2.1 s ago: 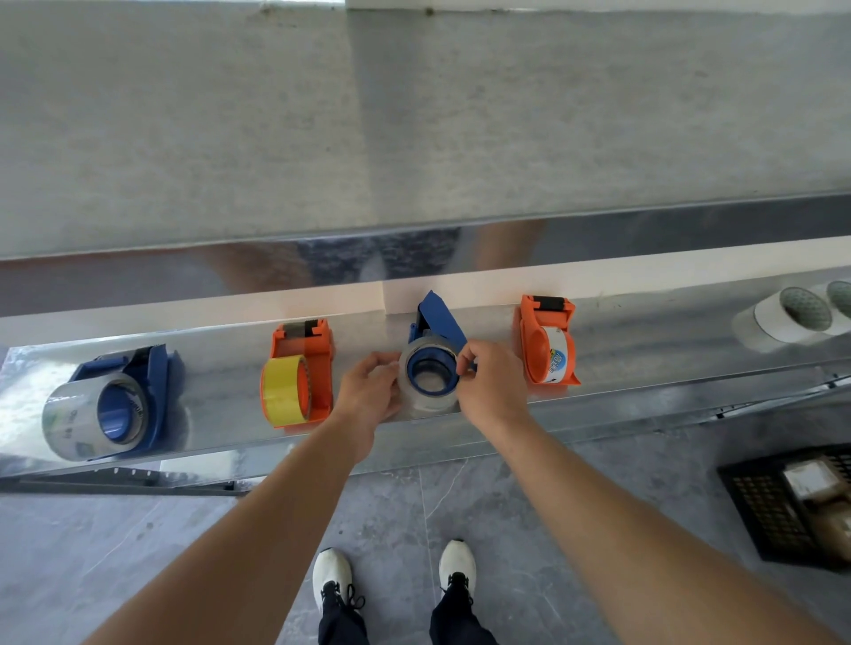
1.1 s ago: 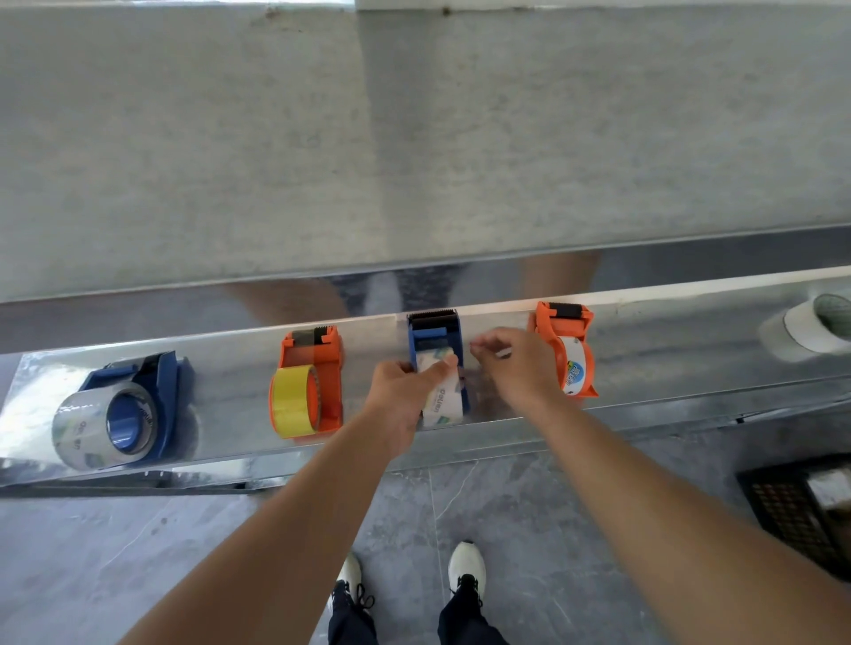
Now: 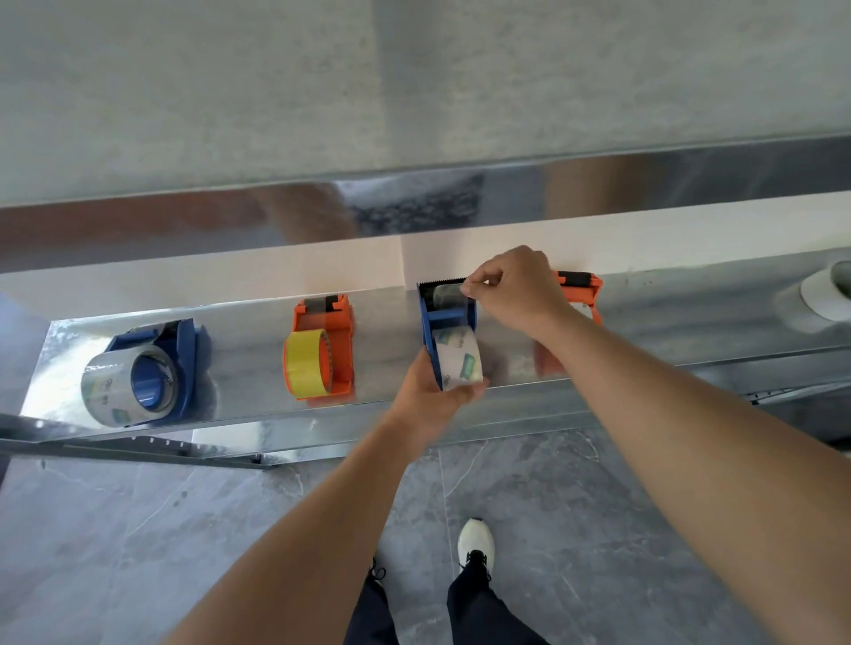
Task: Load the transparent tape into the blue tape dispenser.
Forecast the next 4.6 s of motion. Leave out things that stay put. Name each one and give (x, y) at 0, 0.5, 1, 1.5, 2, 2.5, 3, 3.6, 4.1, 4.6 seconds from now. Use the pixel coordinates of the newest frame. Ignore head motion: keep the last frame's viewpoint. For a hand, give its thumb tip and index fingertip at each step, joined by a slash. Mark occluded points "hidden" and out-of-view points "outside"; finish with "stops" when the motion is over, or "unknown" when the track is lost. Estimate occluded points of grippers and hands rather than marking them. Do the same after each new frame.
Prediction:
blue tape dispenser: (448, 321) (449, 320) (449, 322) (453, 322) (455, 321) (459, 323) (455, 333) (454, 341) (450, 327) (451, 329)
clear tape roll with printed core: (457, 358) (458, 360) (458, 360) (461, 365) (459, 367) (463, 367) (451, 374) (437, 376) (450, 358) (451, 350)
left hand: (486, 391)/(467, 350) (469, 335)/(469, 339) (485, 388)/(473, 360) (467, 348)/(471, 354) (464, 334)/(466, 358) (475, 390)/(475, 359) (460, 414)/(461, 382) (427, 362)/(439, 356) (450, 329)/(462, 334) (457, 320)/(459, 332)
right hand: (468, 284)/(464, 287) (449, 293)/(458, 294) (456, 262)/(446, 266) (454, 250)/(443, 256) (452, 239)/(445, 244) (472, 223)/(455, 225) (474, 316)/(473, 307) (463, 307)/(460, 341) (468, 300)/(468, 327) (486, 284)/(490, 306)

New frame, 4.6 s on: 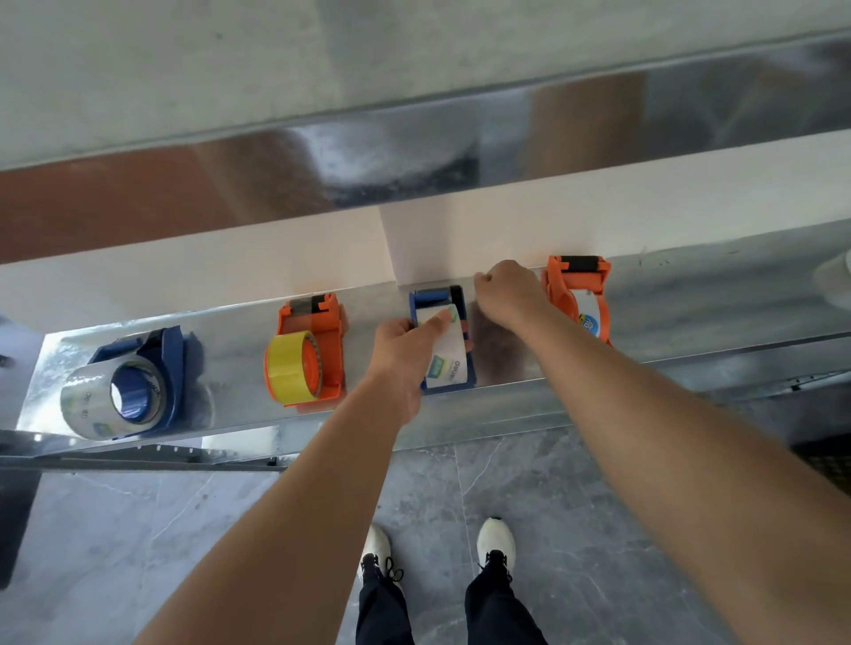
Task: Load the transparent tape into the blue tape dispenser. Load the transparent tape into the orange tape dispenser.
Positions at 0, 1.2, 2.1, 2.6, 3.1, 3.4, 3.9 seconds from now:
left hand: (447, 314)/(451, 328) (397, 265)/(387, 283) (482, 308)/(469, 308) (602, 265)/(578, 280) (614, 266)/(598, 270) (598, 293)/(610, 278) (585, 323)/(577, 279)
right hand: (482, 273)/(487, 297) (523, 226)/(493, 254) (652, 276)/(591, 295) (736, 230)/(675, 259) (709, 245)/(676, 277) (669, 265)/(649, 292) (632, 310)/(621, 319)

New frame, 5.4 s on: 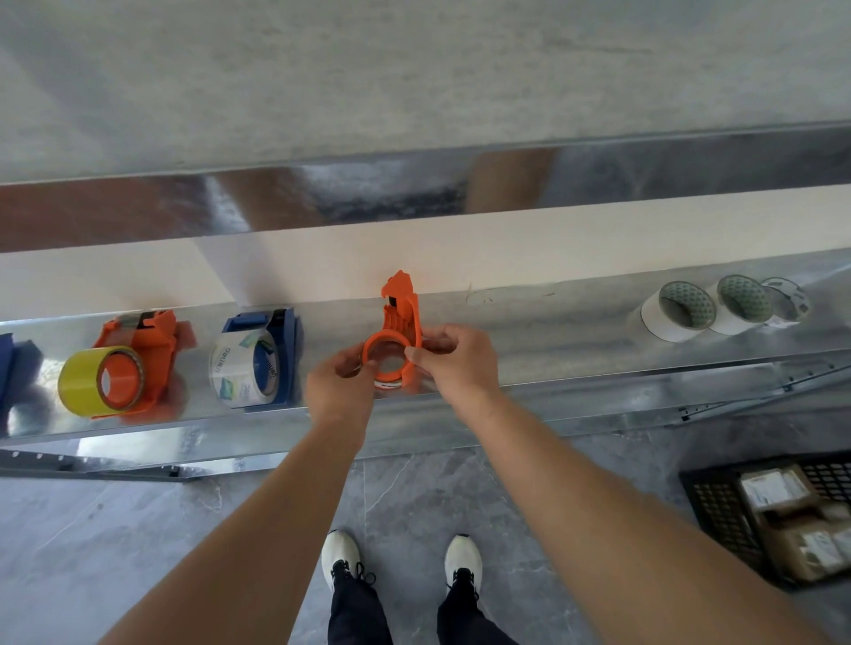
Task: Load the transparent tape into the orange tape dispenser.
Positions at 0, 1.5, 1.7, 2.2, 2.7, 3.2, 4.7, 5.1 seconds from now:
nearly empty tape roll: (387, 367) (388, 367) (388, 366) (385, 364) (378, 343) (405, 340) outside outside
left hand: (372, 361)/(366, 346) (372, 363)/(364, 350) (373, 360)/(357, 349) (355, 347)/(370, 355) (331, 342)/(347, 340) (344, 340)/(363, 326) outside outside
right hand: (405, 350)/(413, 337) (447, 330)/(439, 308) (415, 334)/(402, 314) (394, 350)/(394, 362) (384, 326)/(391, 321) (421, 321)/(432, 295) outside outside

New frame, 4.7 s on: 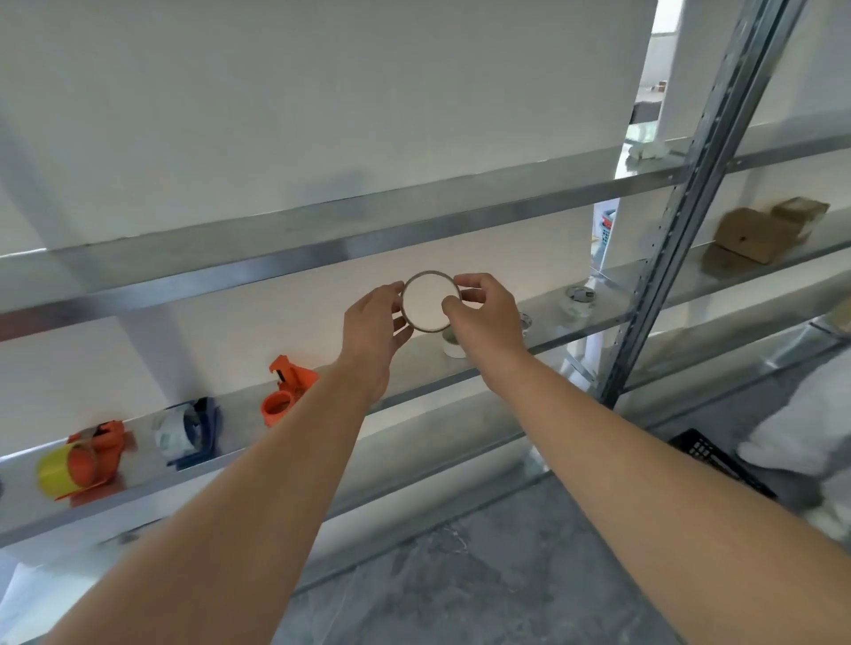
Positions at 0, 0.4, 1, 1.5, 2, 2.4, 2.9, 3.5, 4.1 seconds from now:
nearly empty tape roll: (431, 302) (495, 285) (521, 275) (526, 287) (546, 289) (554, 298) (546, 309) (546, 313) (549, 319)
left hand: (394, 298)/(408, 288) (466, 282)/(479, 275) (493, 268)/(506, 268) (504, 281)/(514, 278) (530, 280)/(540, 277) (537, 285)/(542, 288) (532, 290)/(535, 295) (535, 293)/(537, 299) (566, 275)/(569, 274)
right hand: (449, 298)/(456, 278) (517, 281)/(520, 262) (537, 271)/(542, 257) (538, 283)/(545, 274) (560, 285)/(563, 278) (569, 291)/(571, 287) (562, 300)/(557, 304) (565, 305)/(561, 313) (597, 279)/(598, 284)

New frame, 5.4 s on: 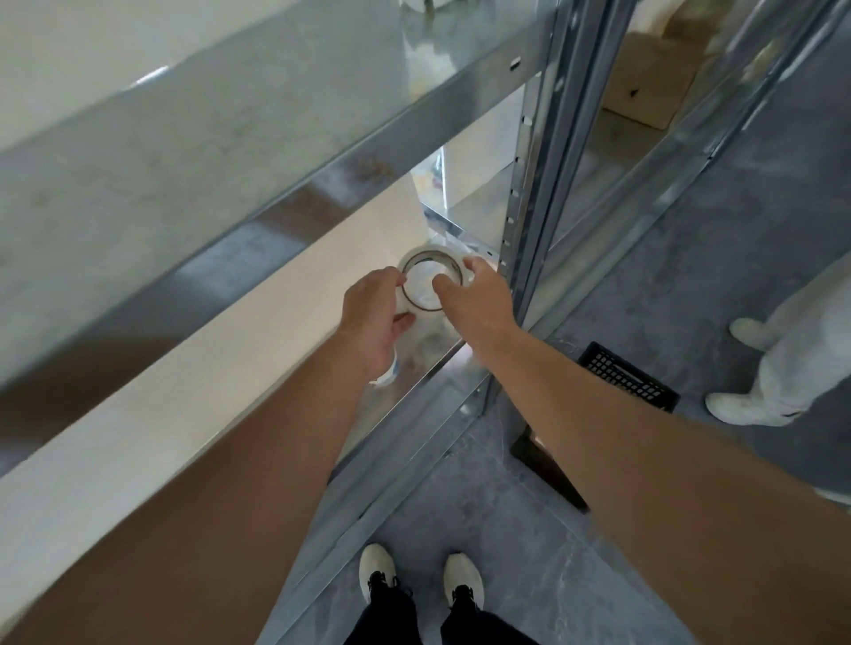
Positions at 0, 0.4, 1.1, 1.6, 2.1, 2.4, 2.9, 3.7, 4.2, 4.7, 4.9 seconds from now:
full transparent tape roll: (432, 281) (438, 294) (328, 483) outside outside outside outside outside outside outside outside
left hand: (401, 282)/(410, 278) (396, 300)/(410, 292) (190, 575)/(242, 531) outside unknown
right hand: (441, 275)/(462, 256) (442, 289)/(470, 278) (297, 593)/(372, 514) outside outside unknown

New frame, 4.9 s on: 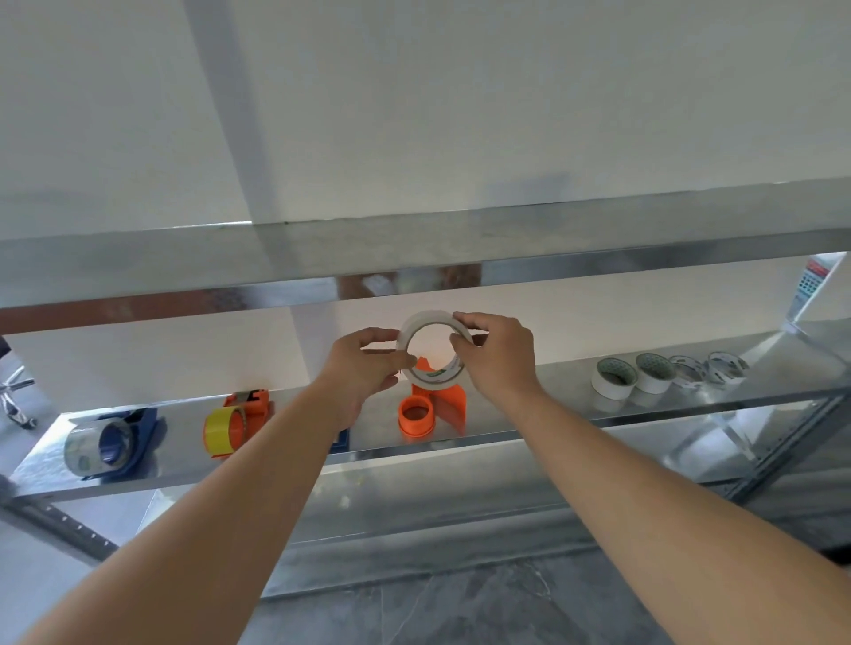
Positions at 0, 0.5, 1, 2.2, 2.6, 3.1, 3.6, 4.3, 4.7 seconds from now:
full transparent tape roll: (433, 350) (449, 346) (448, 347) (448, 347) (444, 346) (436, 352) (431, 360) (418, 372) (405, 382)
left hand: (416, 359)/(403, 337) (429, 362)/(415, 339) (427, 355)/(419, 331) (432, 350)/(422, 328) (433, 343)/(418, 326) (433, 359)/(421, 321) (430, 370)/(421, 330) (407, 377)/(402, 347) (396, 385)/(387, 365)
right hand: (454, 334)/(455, 314) (465, 332)/(472, 331) (462, 332)/(470, 314) (465, 327)/(463, 312) (462, 326)/(458, 316) (452, 333)/(446, 320) (444, 326)/(447, 332) (462, 335)/(458, 341) (434, 342)/(428, 362)

